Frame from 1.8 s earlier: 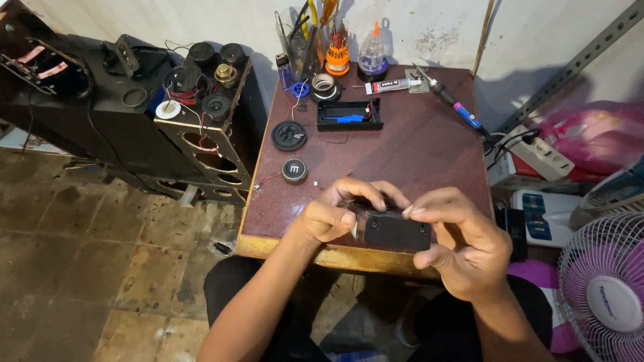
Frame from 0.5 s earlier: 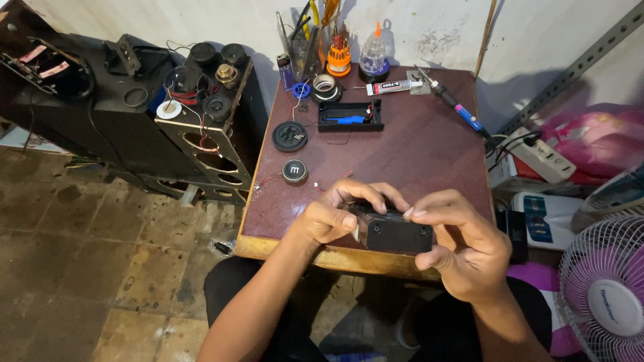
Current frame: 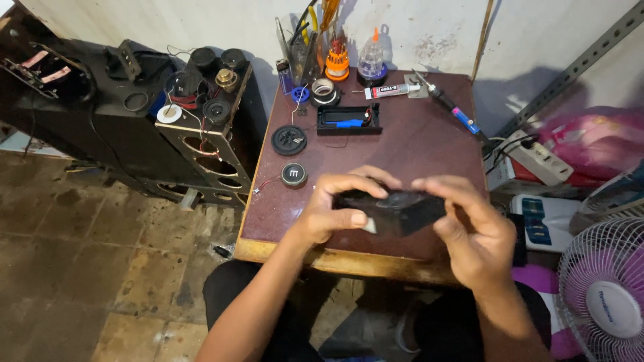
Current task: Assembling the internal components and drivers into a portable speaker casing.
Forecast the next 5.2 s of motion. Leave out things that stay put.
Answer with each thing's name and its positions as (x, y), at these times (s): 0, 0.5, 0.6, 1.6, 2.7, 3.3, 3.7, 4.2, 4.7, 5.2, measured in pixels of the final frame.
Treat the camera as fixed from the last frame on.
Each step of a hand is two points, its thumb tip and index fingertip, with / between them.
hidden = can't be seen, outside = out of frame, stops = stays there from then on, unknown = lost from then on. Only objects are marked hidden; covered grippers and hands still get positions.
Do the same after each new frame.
black speaker front casing: (390, 210) (390, 200) (396, 200) (406, 195) (408, 194) (406, 190) stops
silver-backed round speaker driver: (401, 198) (419, 202) (424, 204) (434, 195) stops
left hand: (365, 222)/(384, 199) (397, 227)/(389, 173) (398, 227)/(384, 162) (396, 215)/(386, 156) (400, 214)/(389, 155) (399, 213)/(391, 161) (402, 213)/(397, 169) (401, 212)/(396, 172) (402, 211)/(395, 174) (399, 209)/(389, 162)
right hand: (440, 220)/(428, 186) (411, 235)/(426, 167) (414, 233)/(431, 176) (419, 209)/(436, 160) (421, 203)/(438, 160) (448, 191)/(448, 158) (432, 196)/(445, 158) (420, 198)/(442, 155) stops

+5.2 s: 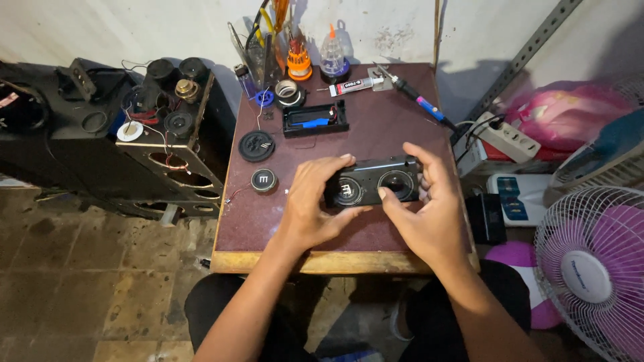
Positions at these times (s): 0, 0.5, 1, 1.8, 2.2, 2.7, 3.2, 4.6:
black speaker front casing: (371, 183) (363, 179) (365, 176) (371, 174) (369, 176) (370, 175) (370, 172) (371, 170)
silver-backed round speaker driver: (395, 185) (387, 180) (389, 179) (395, 177) (391, 177) (393, 177) (394, 175) (393, 171)
left hand: (366, 204)/(348, 159) (361, 199)/(336, 149) (355, 196)/(331, 140) (345, 186)/(333, 148) (342, 182)/(329, 153) (339, 180)/(329, 151) (348, 186)/(330, 147) (356, 198)/(330, 143)

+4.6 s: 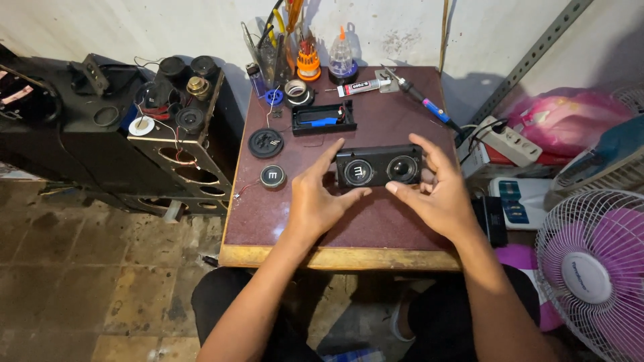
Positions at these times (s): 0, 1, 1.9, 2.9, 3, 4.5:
black speaker front casing: (379, 167) (377, 168) (379, 166) (372, 178) (370, 176) (398, 208)
silver-backed round speaker driver: (401, 169) (398, 171) (402, 169) (395, 165) (392, 163) (371, 198)
left hand: (364, 194)/(341, 140) (353, 190)/(342, 136) (345, 191)/(348, 137) (366, 189)/(343, 154) (370, 191)/(349, 155) (383, 237)/(370, 178)
right hand: (389, 190)/(409, 137) (392, 187)/(410, 138) (395, 190)/(415, 139) (397, 177)/(406, 154) (394, 176)/(402, 153) (417, 154)/(372, 179)

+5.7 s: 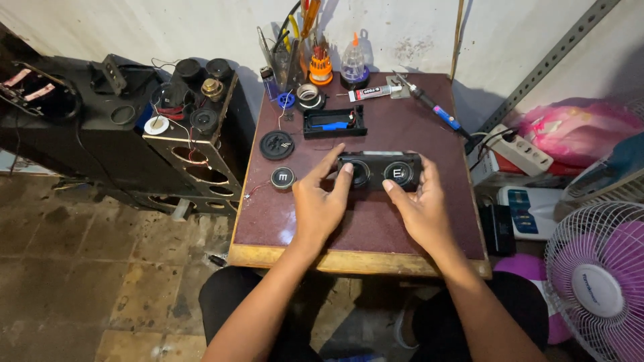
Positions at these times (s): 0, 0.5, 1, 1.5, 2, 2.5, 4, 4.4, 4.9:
black speaker front casing: (378, 171) (378, 171) (377, 174) (381, 176) (394, 173) (390, 173) (392, 178) stops
silver-backed round speaker driver: (356, 174) (355, 174) (355, 175) (359, 171) (371, 166) (370, 169) (444, 152) (496, 161) (515, 183)
left hand: (347, 168)/(344, 145) (345, 169)/(343, 147) (345, 167)/(343, 146) (352, 172)/(345, 144) (350, 162)/(358, 149) (353, 166)/(360, 156) (360, 169)/(363, 162) (362, 171)/(366, 162) (363, 172)/(370, 162)
right hand: (388, 183)/(411, 154) (389, 184)/(413, 152) (423, 166)/(409, 163) (423, 166)/(412, 171) (438, 161)/(425, 162) (396, 181)/(428, 142) (454, 167)/(442, 146) (520, 180)/(476, 139) (528, 207)/(500, 158)

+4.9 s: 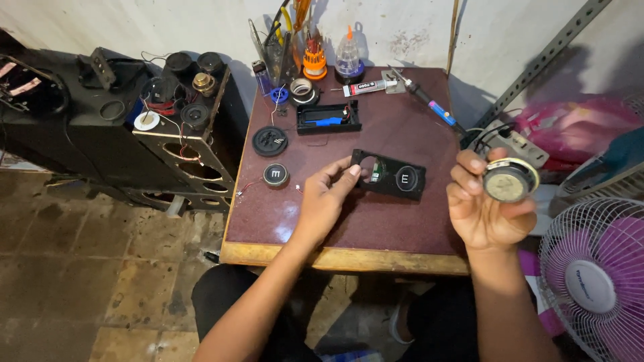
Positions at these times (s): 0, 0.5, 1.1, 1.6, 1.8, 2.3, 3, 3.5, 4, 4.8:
silver-backed round speaker driver: (509, 180) (451, 158) (446, 162) (450, 159) (455, 159) (461, 157) (477, 162) (453, 151) (436, 161) (415, 172)
left hand: (357, 169)/(364, 158) (359, 170)/(366, 159) (378, 186)/(374, 164) (364, 179)/(362, 162) (363, 179)/(362, 162) (363, 178)/(362, 161) (363, 184)/(367, 167) (352, 185)/(345, 164) (354, 188)/(351, 162) (356, 189)/(352, 169)
right hand: (522, 204)/(494, 154) (451, 178)/(460, 141) (437, 178)/(454, 143) (452, 180)/(451, 141) (460, 181)/(455, 140) (478, 166)/(464, 135) (508, 164)/(468, 143) (442, 173)/(466, 134) (427, 180)/(443, 147) (410, 190)/(422, 154)

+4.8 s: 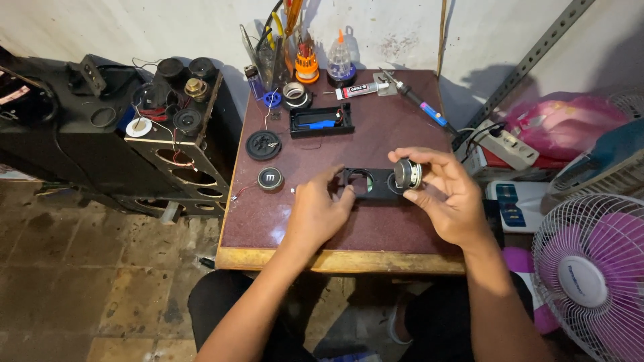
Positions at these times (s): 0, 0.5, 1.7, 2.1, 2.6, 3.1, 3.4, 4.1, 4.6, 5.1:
black speaker front casing: (376, 185) (384, 186) (394, 135) (387, 134) stops
silver-backed round speaker driver: (408, 173) (441, 150) (461, 148) (427, 158) (382, 176) (370, 182) (367, 190) stops
left hand: (350, 191)/(346, 171) (358, 192)/(343, 164) (394, 157)/(392, 118) (365, 154)/(372, 116) (236, 140)/(229, 124) (317, 184)/(314, 170) (321, 189)/(316, 178) (308, 170)/(305, 160) (263, 103)/(263, 98) (271, 104)/(263, 102)
right hand: (403, 191)/(413, 156) (434, 168)/(451, 128) (446, 162)/(466, 129) (415, 172)/(430, 139) (372, 189)/(380, 160) (359, 198)/(372, 170) (356, 206)/(370, 177) (350, 205)/(374, 172) (374, 185)/(394, 165) (378, 183)/(395, 165)

